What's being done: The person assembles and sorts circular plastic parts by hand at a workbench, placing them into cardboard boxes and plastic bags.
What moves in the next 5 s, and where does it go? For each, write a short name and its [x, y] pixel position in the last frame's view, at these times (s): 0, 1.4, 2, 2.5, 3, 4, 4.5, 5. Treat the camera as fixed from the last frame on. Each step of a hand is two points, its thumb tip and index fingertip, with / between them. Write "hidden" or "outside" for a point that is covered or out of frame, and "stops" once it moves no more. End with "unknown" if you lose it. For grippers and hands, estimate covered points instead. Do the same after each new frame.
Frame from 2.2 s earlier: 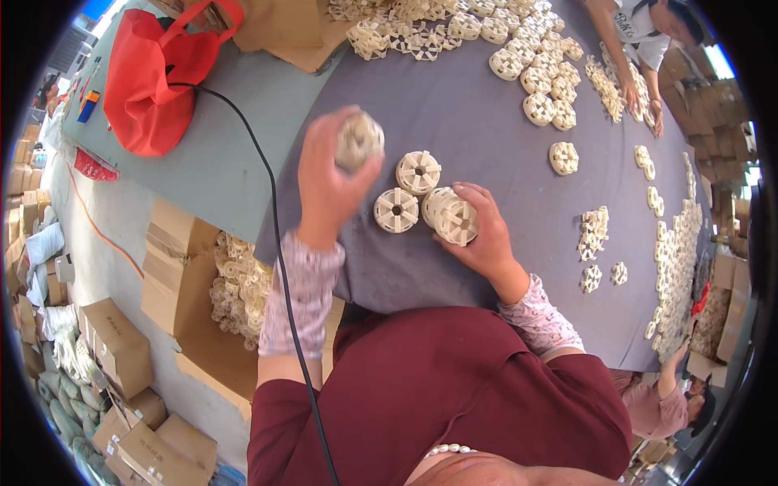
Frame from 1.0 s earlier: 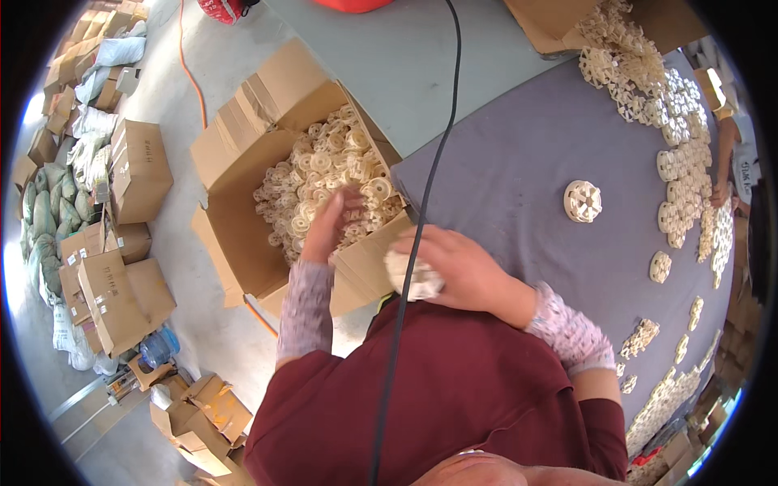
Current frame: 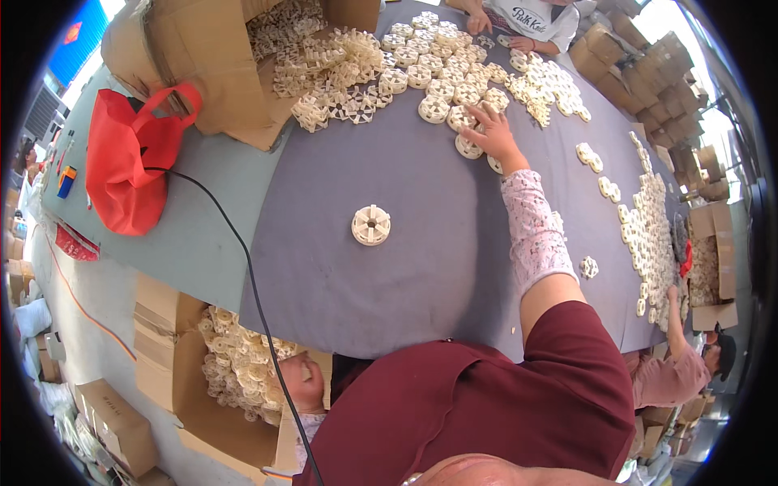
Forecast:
stack of cream plastic wheels: hidden [370, 244] [260, 353] hidden hidden hidden hidden hidden
stack of cream plastic wheels: hidden [426, 269] [379, 304] [285, 387] [258, 384] hidden hidden hidden
stack of cream plastic wheels: hidden hidden hidden hidden hidden [374, 251] [394, 226] [306, 368]
stack of cream plastic wheels: hidden hidden hidden hidden hidden [450, 250] [445, 259] [440, 221]
left hand: [299, 359]/[300, 354] [378, 266]/[361, 220] [256, 344]/[254, 350] [282, 387]/[280, 360] [267, 383]/[254, 394] [388, 271]/[366, 226] [403, 235]/[394, 196] [314, 392]/[309, 343]
right hand: [459, 131]/[471, 108] [423, 292]/[423, 238] [388, 338]/[360, 262] [300, 388]/[264, 388] [399, 149]/[402, 123] [440, 221]/[424, 180] [443, 278]/[450, 234] [427, 238]/[454, 192]

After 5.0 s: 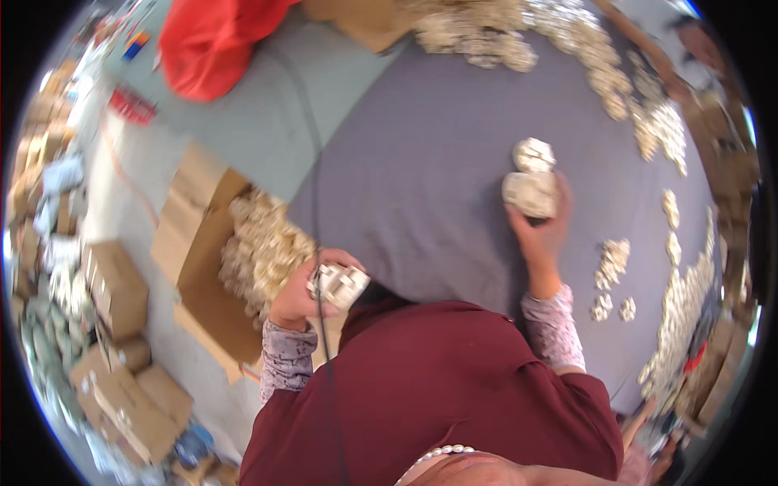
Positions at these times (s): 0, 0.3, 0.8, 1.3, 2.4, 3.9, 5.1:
stack of cream plastic wheels: [338, 286] [281, 258] hidden hidden hidden hidden hidden
stack of cream plastic wheels: [531, 194] [497, 218] [318, 312] [258, 291] hidden hidden hidden
stack of cream plastic wheels: hidden hidden hidden hidden [559, 125] [538, 200] hidden
left hand: [337, 314]/[352, 261] [290, 249]/[283, 249] [300, 304]/[315, 270] [263, 284]/[261, 276] [327, 287]/[323, 275] [433, 273]/[439, 212] [267, 297]/[276, 293]
right hand: [510, 205]/[554, 173] [480, 238]/[522, 189] [329, 307]/[299, 305] [477, 148]/[471, 136] [529, 137]/[534, 103] [519, 225]/[548, 171] [340, 325]/[316, 313]

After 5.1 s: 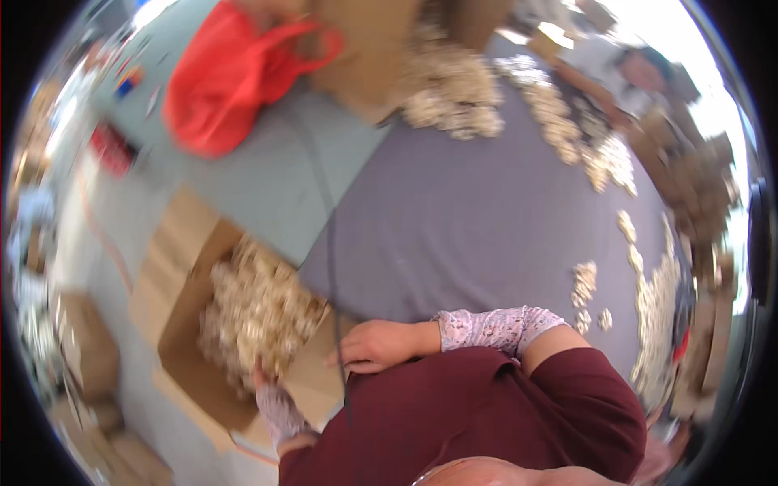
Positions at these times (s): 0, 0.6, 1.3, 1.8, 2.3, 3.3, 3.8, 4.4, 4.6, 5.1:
group of assembled plastic wheels: [556, 125] [560, 120] [530, 180] [492, 244] [428, 182] [347, 100] [292, 126] [309, 143] stops
assembled cream plastic wheel: hidden hidden [584, 186] [584, 186] [584, 186] [617, 190] [309, 159] hidden hidden hidden
left hand: [258, 348]/[266, 345] [287, 334]/[273, 323] [344, 323]/[336, 314] [462, 305]/[457, 223] [408, 245]/[382, 168] [307, 142]/[266, 115] [298, 190]/[259, 149] [278, 202]/[265, 180] [318, 237]/[302, 212] [605, 377]/[624, 357]
right hand: [357, 367]/[332, 357] [557, 113]/[571, 109] [516, 174]/[527, 151] [508, 315]/[537, 242] [435, 251]/[441, 169] [597, 192]/[611, 180] [311, 178]/[312, 139] [537, 396]/[541, 386] [570, 436]/[576, 429] [642, 383]/[653, 385]

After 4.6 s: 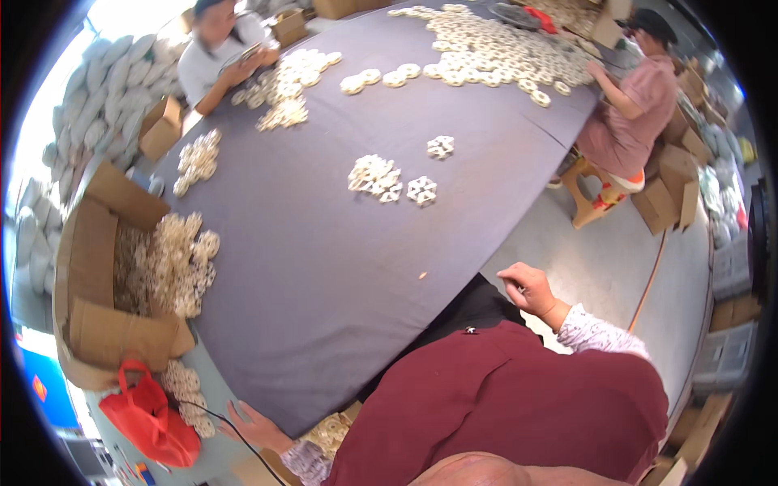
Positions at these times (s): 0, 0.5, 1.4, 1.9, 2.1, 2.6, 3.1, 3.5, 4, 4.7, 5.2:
round plastic base with spring: hidden [392, 83] [392, 83] [398, 79] [402, 82] [359, 158] [297, 284] [277, 294] stops
round plastic base with spring: hidden [429, 64] [429, 64] [437, 70] [441, 74] [399, 144] [330, 288] [306, 300] stops
group of round plastic bases: hidden hidden [479, 78] [470, 79] [467, 79] [426, 118] [343, 227] [319, 243] stops
round plastic base with spring: hidden hidden [511, 84] [511, 84] [485, 95] [447, 142] [379, 251] [356, 269] [359, 267] [363, 299] [366, 293]
round plastic base with spring: hidden [500, 101] [500, 101] [500, 101] [504, 109] [473, 146] [402, 251] [383, 267] stops
round plastic base with spring: hidden hidden [451, 83] [451, 83] [451, 91] [412, 136] [331, 253] [302, 271] stops
spoked plastic cap: hidden hidden hidden hidden hidden hidden [329, 168] [329, 168] [369, 170] [414, 227] [347, 252]
left hand: [240, 402]/[226, 402] [452, 236]/[446, 202] [383, 97]/[373, 80] [444, 79]/[433, 68] [443, 85]/[437, 76] [405, 163]/[399, 143] [344, 294]/[332, 274] [325, 303]/[295, 283] [369, 282]/[350, 260] [371, 310]/[355, 289] [307, 284]/[304, 281]
right hand: [507, 282]/[501, 276] [537, 139]/[549, 124] [519, 80]/[526, 74] [485, 72]/[487, 62] [472, 76]/[472, 63] [419, 126]/[407, 104] [343, 241]/[324, 218] [322, 215]/[304, 195] [367, 176]/[369, 152] [420, 233]/[415, 212] [359, 250]/[342, 240]

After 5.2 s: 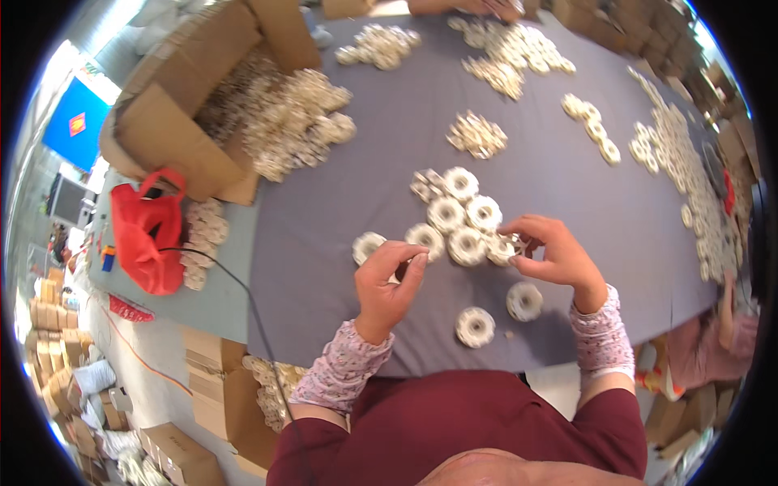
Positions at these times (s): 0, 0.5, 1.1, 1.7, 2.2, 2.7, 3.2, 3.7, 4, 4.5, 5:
spoked plastic cap: [506, 248] [383, 90] hidden hidden hidden hidden hidden hidden hidden hidden hidden
pile of spoked plastic caps: [289, 122] [289, 122] [298, 131] [308, 159] [330, 162] [432, 132] [424, 133] stops
assembled cream plastic wheel: [337, 128] [337, 128] [337, 128] [337, 128] [337, 128] [337, 128] [444, 167] [444, 187] [440, 213] [418, 244] [305, 268]
spoked plastic cap: hidden hidden hidden hidden hidden hidden hidden hidden [462, 180] [529, 195] [579, 278]
left hand: [427, 257]/[425, 251] [395, 224]/[393, 221] [389, 232]/[389, 227] [291, 202]/[260, 196] [343, 196]/[295, 166] [418, 166]/[402, 138] [450, 186]/[425, 151] [438, 189]/[442, 189] [442, 237]/[433, 190] [409, 270]/[394, 223] [368, 303]/[341, 275]
right hand: [516, 258]/[502, 234] [381, 90]/[392, 91] [315, 100]/[320, 85] [305, 119]/[301, 109] [318, 147]/[300, 135] [449, 108]/[444, 84] [469, 168]/[466, 135] [467, 177]/[471, 171] [483, 193]/[479, 186] [528, 224]/[526, 210] [585, 285]/[595, 258]

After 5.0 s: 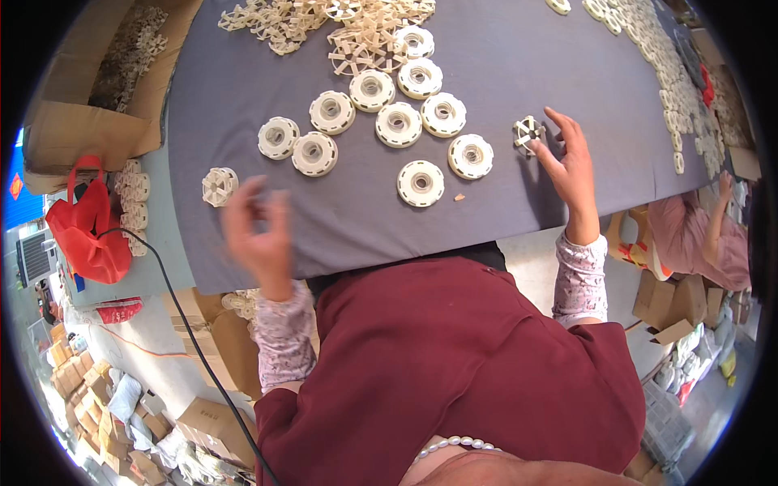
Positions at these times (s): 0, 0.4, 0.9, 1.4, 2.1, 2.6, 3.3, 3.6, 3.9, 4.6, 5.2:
round plastic base with spring: [421, 183] [420, 193] [418, 205] [416, 209] [403, 220] [234, 220] stops
round plastic base with spring: [332, 112] [332, 112] [332, 112] [332, 112] [332, 112] [332, 112] [405, 194] [423, 192] stops
spoked plastic cap: [528, 135] [525, 142] [453, 197] [443, 201] [403, 216] [234, 218] stops
clump of spoked plastic caps: hidden hidden hidden hidden hidden [378, 25] [500, 53] stops
spoked plastic cap: hidden hidden hidden hidden hidden hidden [555, 123] [557, 140] [534, 162] [536, 164] [428, 196]
left hand: [287, 198]/[250, 180] [428, 219]/[419, 166] [420, 222]/[421, 191] [414, 228]/[417, 194] [407, 242]/[403, 191] [286, 207]/[252, 183] [412, 221]/[397, 166] [425, 220]/[420, 168] [426, 225]/[422, 178] [429, 227]/[425, 170] [421, 216]/[415, 172]
right hand: [538, 143]/[547, 114] [524, 162]/[525, 122] [468, 220]/[457, 173] [460, 226]/[448, 180] [423, 230]/[408, 185] [386, 35]/[368, 5] [557, 127]/[564, 94] [547, 147]/[557, 119] [521, 196]/[533, 152] [538, 187]/[539, 143] [435, 228]/[433, 181]

